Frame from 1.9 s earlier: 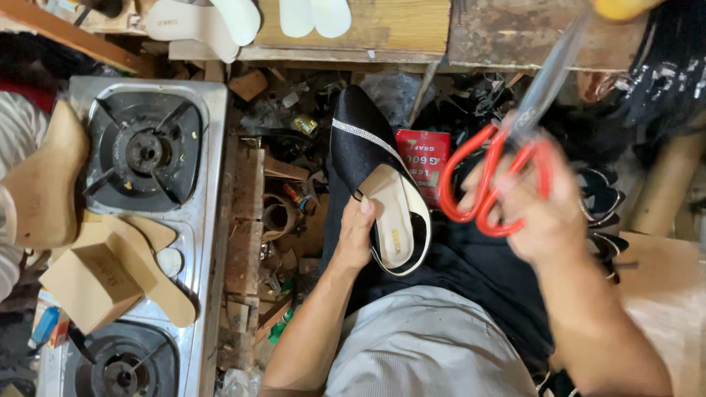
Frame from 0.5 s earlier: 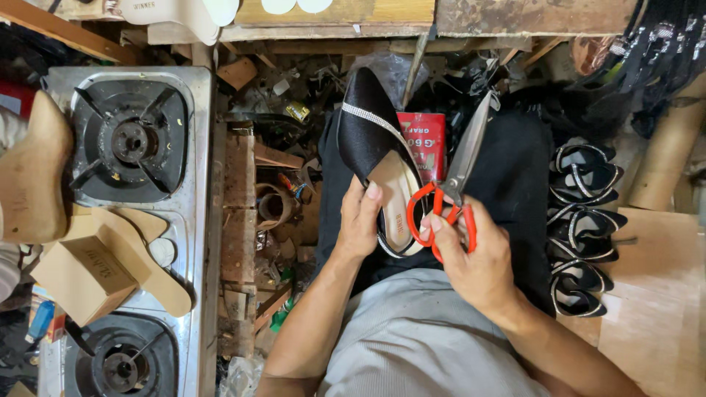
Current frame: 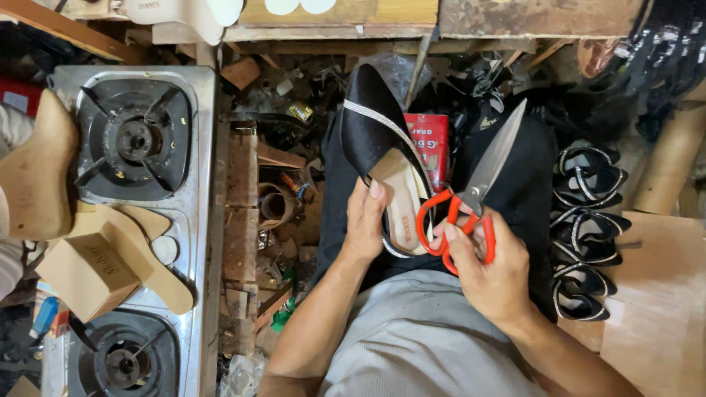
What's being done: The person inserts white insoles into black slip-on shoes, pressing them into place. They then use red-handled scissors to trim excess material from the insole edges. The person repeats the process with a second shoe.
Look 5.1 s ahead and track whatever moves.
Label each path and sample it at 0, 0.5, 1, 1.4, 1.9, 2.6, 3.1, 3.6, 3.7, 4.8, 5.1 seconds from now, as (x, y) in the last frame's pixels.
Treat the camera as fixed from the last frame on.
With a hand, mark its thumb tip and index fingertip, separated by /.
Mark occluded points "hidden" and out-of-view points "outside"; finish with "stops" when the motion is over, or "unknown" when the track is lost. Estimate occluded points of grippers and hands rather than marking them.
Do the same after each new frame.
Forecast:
black slingback shoe with rhinestone strap: (382, 158) (379, 163) (389, 164) (410, 176) (378, 162) (395, 157) (396, 150) (412, 165) (423, 165) (415, 154) (400, 147)
red-handled scissors: (469, 201) (471, 185) (445, 200) (444, 183) (508, 182) (482, 187) (483, 191) (476, 214) (464, 222) (457, 201) (447, 200)
left hand: (377, 185)/(387, 157) (369, 189)/(385, 162) (368, 187)/(396, 168) (387, 192)/(411, 171) (354, 171)/(389, 167) (355, 177)/(393, 166) (367, 179)/(394, 159) (379, 169)/(405, 170) (388, 169)/(414, 177) (387, 168)/(403, 162) (376, 171)/(391, 159)
right hand: (451, 227)/(456, 206) (455, 216)/(459, 194) (432, 226)/(434, 212) (439, 211)/(440, 190) (482, 215)/(488, 192) (463, 216)/(470, 195) (462, 216)/(466, 203) (452, 236)/(453, 223) (446, 244)/(445, 235) (441, 226)/(441, 206) (438, 228)/(438, 208)

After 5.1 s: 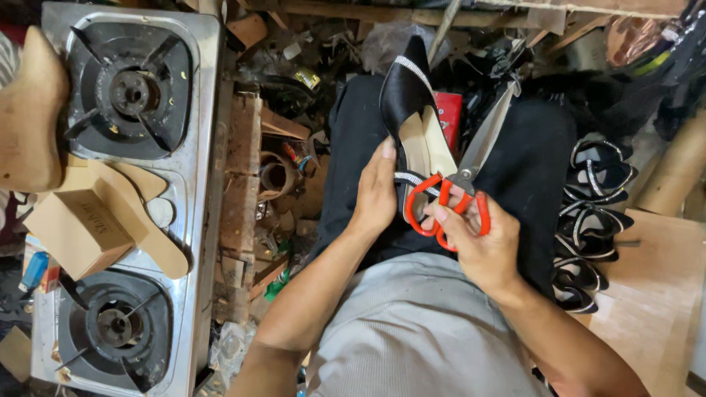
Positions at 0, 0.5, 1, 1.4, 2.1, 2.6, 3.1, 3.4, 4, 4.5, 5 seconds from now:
black slingback shoe with rhinestone strap: (413, 124) (399, 131) (402, 138) (397, 136) (422, 173) (423, 191) (416, 188) (410, 191) (404, 173) (395, 167) (421, 176)
red-handled scissors: (460, 182) (574, 59) outside outside stops
left hand: (386, 146)/(402, 135) (364, 150)/(399, 146) (360, 156)/(404, 148) (391, 165)/(404, 136) (414, 185)/(413, 158) (409, 198)/(412, 166) (411, 179)/(403, 159) (406, 177)/(396, 159) (348, 125)/(408, 111) (329, 117)/(397, 94) (388, 149)/(419, 113)
right hand: (446, 211)/(448, 191) (562, 88)/(556, 74) outside (475, 88)/(485, 47) (433, 168)/(445, 141) (445, 176)/(447, 158) (429, 180)/(445, 162) (428, 194)/(434, 165) (439, 206)/(428, 193) (450, 208)/(441, 176) (421, 196)/(440, 177)

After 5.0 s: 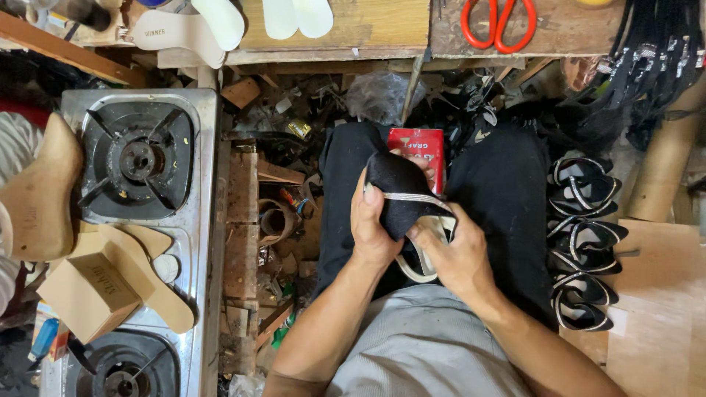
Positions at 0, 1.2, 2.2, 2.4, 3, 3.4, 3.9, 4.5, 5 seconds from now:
black slingback shoe with rhinestone strap: (408, 210) (390, 212) (372, 195) (367, 192) (376, 192) (387, 190) (378, 182) (374, 189) (357, 179)
left hand: (373, 190)/(398, 154) (341, 179)/(396, 164) (301, 171)/(366, 143) (289, 167)/(354, 136) (300, 152)/(374, 133) (327, 173)/(387, 142) (336, 182)/(371, 157) (324, 190)/(372, 159) (294, 163)/(371, 149)
right hand: (412, 228)/(428, 209) (400, 271)/(397, 236) (407, 290)/(409, 243) (405, 288)/(408, 244) (440, 229)/(427, 217) (443, 216)/(434, 215) (433, 243)/(420, 215) (425, 249)/(414, 223) (439, 263)/(423, 239)

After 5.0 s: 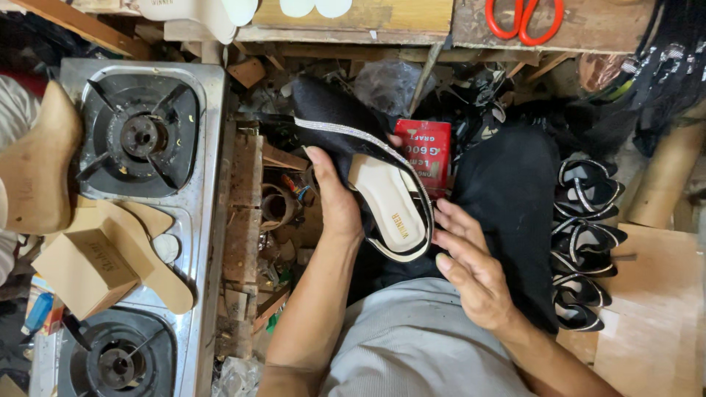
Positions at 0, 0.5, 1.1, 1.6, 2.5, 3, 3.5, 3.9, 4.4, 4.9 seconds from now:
black slingback shoe with rhinestone strap: (367, 168) (376, 173) (391, 179) (402, 188) (390, 188) (426, 212) (399, 196) (392, 189) (394, 185) (382, 188)
left hand: (304, 148)/(383, 137) (317, 155)/(386, 144) (339, 168)/(357, 146) (356, 176)/(387, 153) (336, 162)/(409, 160) (435, 218)/(444, 194) (409, 189)/(422, 168) (397, 174)/(420, 160) (404, 183)/(424, 187) (397, 182)/(413, 201)
right hand: (444, 257)/(429, 232) (437, 257)/(421, 226) (435, 252)/(424, 220) (438, 247)/(429, 213) (443, 247)/(443, 213) (452, 220)/(447, 210) (445, 237)/(430, 221) (454, 239)/(434, 215) (441, 246)/(443, 210) (428, 247)/(435, 211)

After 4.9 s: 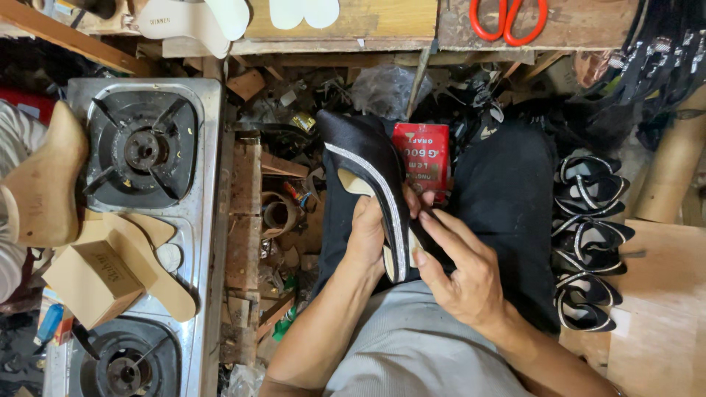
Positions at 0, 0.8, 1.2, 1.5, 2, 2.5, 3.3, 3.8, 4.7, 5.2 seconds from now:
black slingback shoe with rhinestone strap: (375, 192) (389, 170) (428, 144) (432, 144) (426, 144) (417, 137) (412, 122) (426, 92) outside outside
left hand: (390, 185)/(407, 203) (400, 179)/(406, 165) (399, 210)/(426, 186) (428, 251)/(428, 190) (410, 202)/(419, 210) (414, 197)/(429, 188) (413, 180)/(428, 172) (436, 201)/(427, 144) (445, 274)/(469, 258) (396, 316)/(435, 287)
right hand: (422, 248)/(429, 213) (450, 211)/(430, 201) (465, 220)/(447, 193) (468, 225)/(449, 196) (445, 228)/(441, 200) (432, 226)/(437, 186) (432, 208)/(429, 171) (466, 176)/(467, 136) (622, 62)/(580, 58) outside

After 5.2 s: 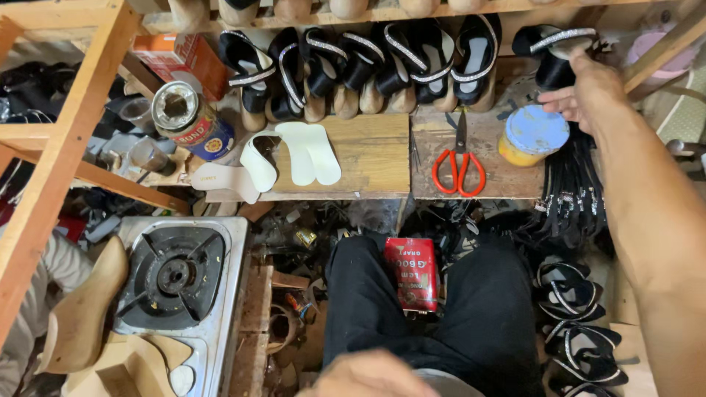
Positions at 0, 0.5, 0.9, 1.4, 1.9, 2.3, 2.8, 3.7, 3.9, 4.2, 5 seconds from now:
black slingback shoe with rhinestone strap: (557, 50) (533, 67) stops
black slingback shoe with rhinestone strap: (475, 57) (475, 57) (491, 59) (447, 272) (427, 309) stops
curled white insole: (257, 160) (257, 160) (257, 160) (257, 160) (257, 160) (257, 153) (270, 143) (257, 140) (258, 149) (263, 151) (259, 128)
left hand: outside (404, 348)/(405, 332) (404, 326)/(403, 307) (424, 301)/(426, 278) (359, 277)/(363, 261) (278, 172)/(258, 163) (276, 173)/(274, 170) (268, 165)/(267, 158) (266, 168)/(266, 166) (273, 177)/(242, 153) (262, 155)/(240, 129)
right hand: (577, 50)/(562, 68) (481, 81)/(505, 48) (493, 85)/(516, 53) (466, 313)/(471, 287) (480, 323)/(478, 337) (473, 320)/(465, 335) (468, 318)/(462, 336) (463, 319)/(458, 333) (464, 318)/(459, 333) (458, 318)/(455, 334) (424, 275)/(426, 284)

